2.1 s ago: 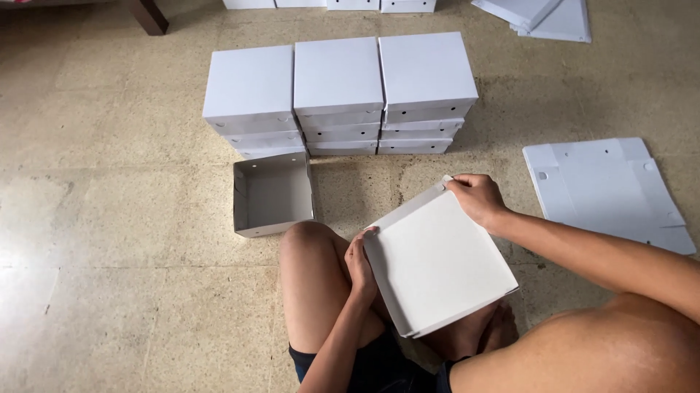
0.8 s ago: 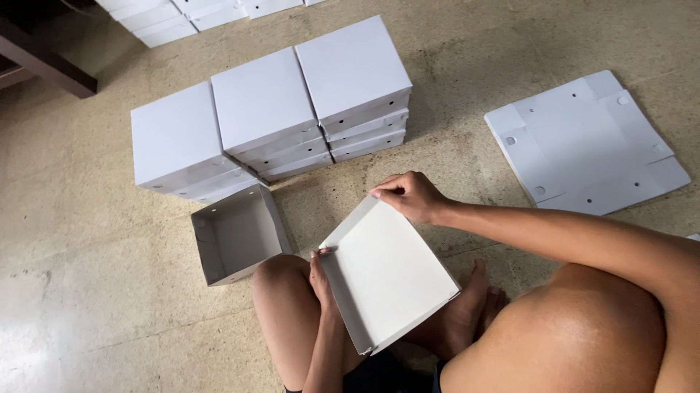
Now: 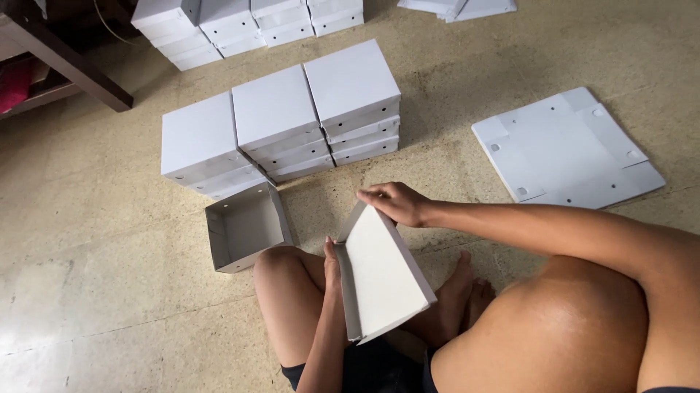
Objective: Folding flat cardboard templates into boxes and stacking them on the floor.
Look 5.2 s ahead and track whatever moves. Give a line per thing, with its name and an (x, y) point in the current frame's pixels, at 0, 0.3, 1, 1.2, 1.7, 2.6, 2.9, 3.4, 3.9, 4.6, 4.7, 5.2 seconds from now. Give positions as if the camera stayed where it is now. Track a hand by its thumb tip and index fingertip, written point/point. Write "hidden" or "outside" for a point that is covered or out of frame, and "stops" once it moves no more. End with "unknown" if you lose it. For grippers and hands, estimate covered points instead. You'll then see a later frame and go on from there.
white cardboard box lid: (381, 271) (374, 247) (391, 221) (383, 224) (373, 231) (366, 229) (366, 230) (368, 228) (370, 226) (365, 226) (363, 227) (361, 230)
left hand: (327, 240)/(336, 243) (313, 245)/(312, 235) (430, 249)/(423, 233) (424, 251)/(419, 238) (411, 255)/(410, 249) (408, 251)/(409, 245) (409, 252)/(409, 245) (408, 255)/(409, 246) (409, 253)/(408, 243) stops
right hand: (357, 193)/(367, 211) (386, 197)/(383, 187) (411, 246)/(417, 241) (407, 246)/(404, 230) (413, 241)/(421, 248) (407, 251)/(412, 249) (408, 250)/(413, 250) (410, 247)/(417, 249) (410, 247)/(414, 249) (404, 244)/(408, 248) (405, 246)/(409, 249) (408, 250)/(407, 256)

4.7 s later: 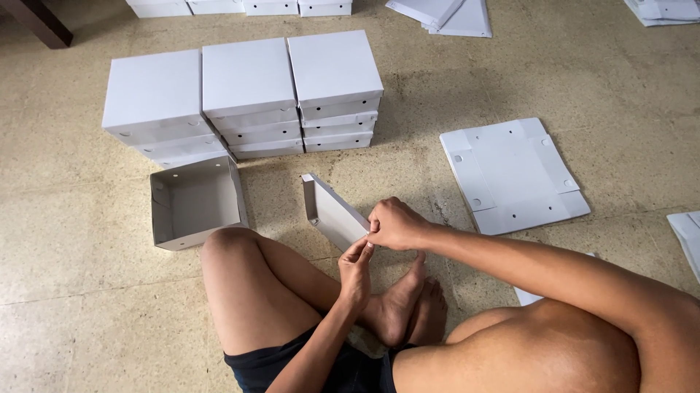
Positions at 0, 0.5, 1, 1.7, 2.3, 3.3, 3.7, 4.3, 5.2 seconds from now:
white cardboard box lid: (335, 214) (332, 216) (334, 215) (332, 218) (349, 209) (389, 205) (371, 196) (367, 195) (354, 231)
left hand: (375, 244)/(373, 233) (376, 242)/(375, 233) (376, 243)/(375, 237) (380, 247)/(370, 229) (383, 249)/(379, 241) (389, 261)/(386, 260) (384, 255)/(383, 252) (395, 257)/(389, 248) (359, 227)/(358, 221)
right hand: (375, 238)/(378, 242) (379, 242)/(377, 248) (378, 243)/(375, 244) (376, 248)/(373, 249) (384, 245)/(381, 241) (382, 198)/(385, 163) (386, 196)/(386, 166) (388, 198)/(384, 172) (369, 230)/(349, 217)

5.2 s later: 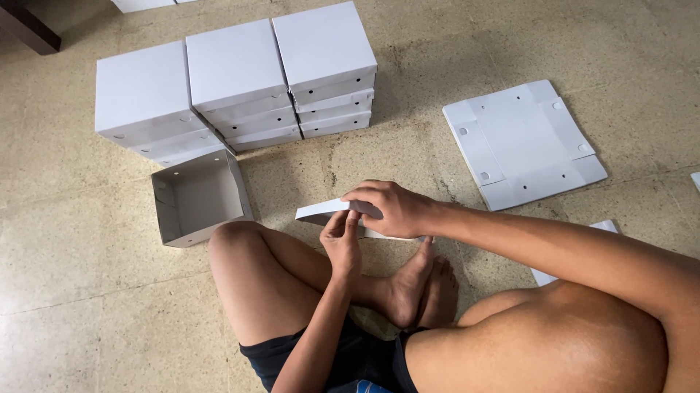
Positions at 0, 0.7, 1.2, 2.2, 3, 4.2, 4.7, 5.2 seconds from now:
white cardboard box lid: (352, 216) (361, 229) (356, 225) (355, 218) (371, 229) (339, 184) (359, 190) (355, 156)
left hand: (356, 211)/(355, 206) (352, 210)/(352, 206) (353, 215)/(355, 211) (353, 216)/(357, 217) (364, 220)/(368, 213) (356, 219)/(360, 221) (401, 238)/(401, 248) (371, 228)/(371, 226)
right hand: (366, 214)/(345, 202) (358, 208)/(358, 203) (357, 209)/(358, 206) (364, 221)/(356, 218) (364, 219)/(345, 216) (360, 211)/(348, 199) (380, 172)/(396, 129) (412, 146)/(415, 127)

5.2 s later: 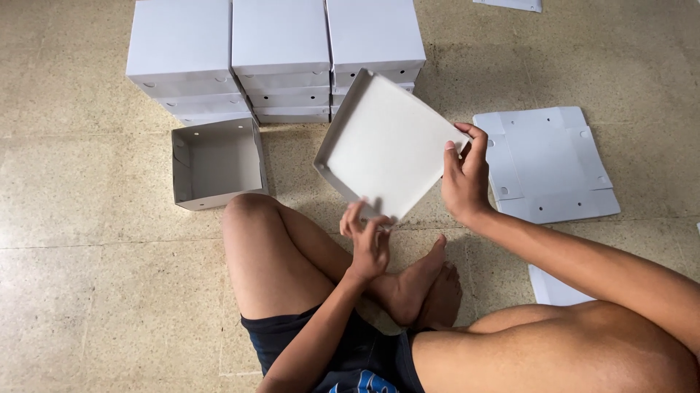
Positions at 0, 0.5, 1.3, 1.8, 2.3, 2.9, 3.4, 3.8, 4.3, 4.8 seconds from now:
white cardboard box lid: (389, 147) (375, 153) (371, 151) (373, 153) (357, 198) (387, 236) stops
left hand: (391, 223)/(391, 221) (361, 217)/(332, 197) (352, 215)/(335, 191) (336, 218)/(331, 189) (295, 196)/(305, 180) (333, 197)/(349, 200) (339, 201)/(351, 203) stops
right hand: (453, 147)/(459, 129) (412, 166)/(426, 132) (402, 169)/(406, 138) (410, 169)/(413, 137) (411, 182)/(404, 175) (423, 163)/(416, 170) (416, 168)/(416, 181) (417, 169)/(417, 182) (416, 167)/(418, 180) (419, 160)/(419, 181)

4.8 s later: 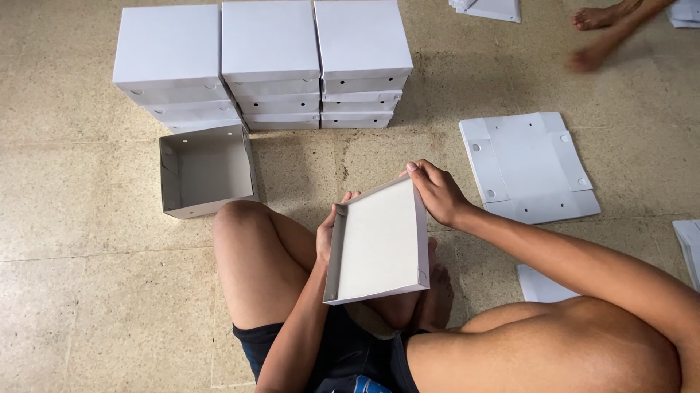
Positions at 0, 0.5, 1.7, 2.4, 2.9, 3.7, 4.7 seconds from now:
white cardboard box lid: (378, 242) (363, 239) (380, 176) (374, 164) (377, 163) (395, 151) (412, 149)
white cardboard box base with grey interior: (208, 171) (208, 171) (208, 171) (208, 171) (208, 171) (208, 171) (328, 186)
left hand: (332, 210)/(343, 208) (326, 205)/(340, 201) (322, 203)/(328, 193) (330, 202)/(333, 194) (335, 203)/(335, 195) (263, 199)/(243, 182) (356, 236)/(361, 223)
right hand: (409, 164)/(410, 184) (409, 162)/(401, 182) (381, 191)/(428, 135) (385, 193)/(410, 147) (386, 183)/(414, 141) (432, 156)/(439, 144) (449, 151)/(452, 145)

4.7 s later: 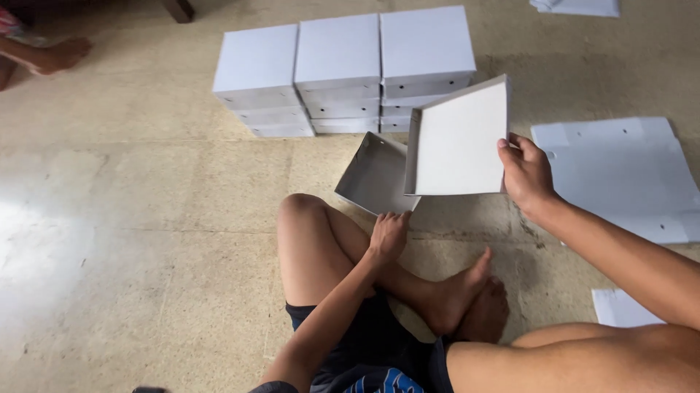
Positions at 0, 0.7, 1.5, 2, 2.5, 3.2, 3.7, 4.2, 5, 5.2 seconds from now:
white cardboard box lid: (459, 140) (460, 133) (400, 154) (416, 176) (413, 176) (386, 171) (378, 160) (384, 160) (373, 158) (388, 191)
white cardboard box base with grey interior: (380, 177) (408, 181) (403, 195) (413, 196) (412, 193) (407, 171) (406, 169) (407, 174) (401, 158) (412, 189)
left hand: (403, 227)/(409, 215) (391, 211)/(362, 186) (388, 212)/(360, 187) (402, 226)/(402, 197) (389, 218)/(397, 194) (400, 213)/(369, 180) (382, 192)/(376, 170) (395, 200)/(376, 173) (355, 182)/(372, 162) (376, 191)/(376, 174)
right hand: (499, 141)/(505, 136) (478, 143)/(481, 122) (409, 178)/(401, 161) (425, 233)/(418, 213) (454, 217)/(456, 182) (410, 182)/(405, 150) (414, 193)/(404, 161) (410, 201)/(404, 159) (442, 142)/(424, 160) (416, 164)/(415, 167)

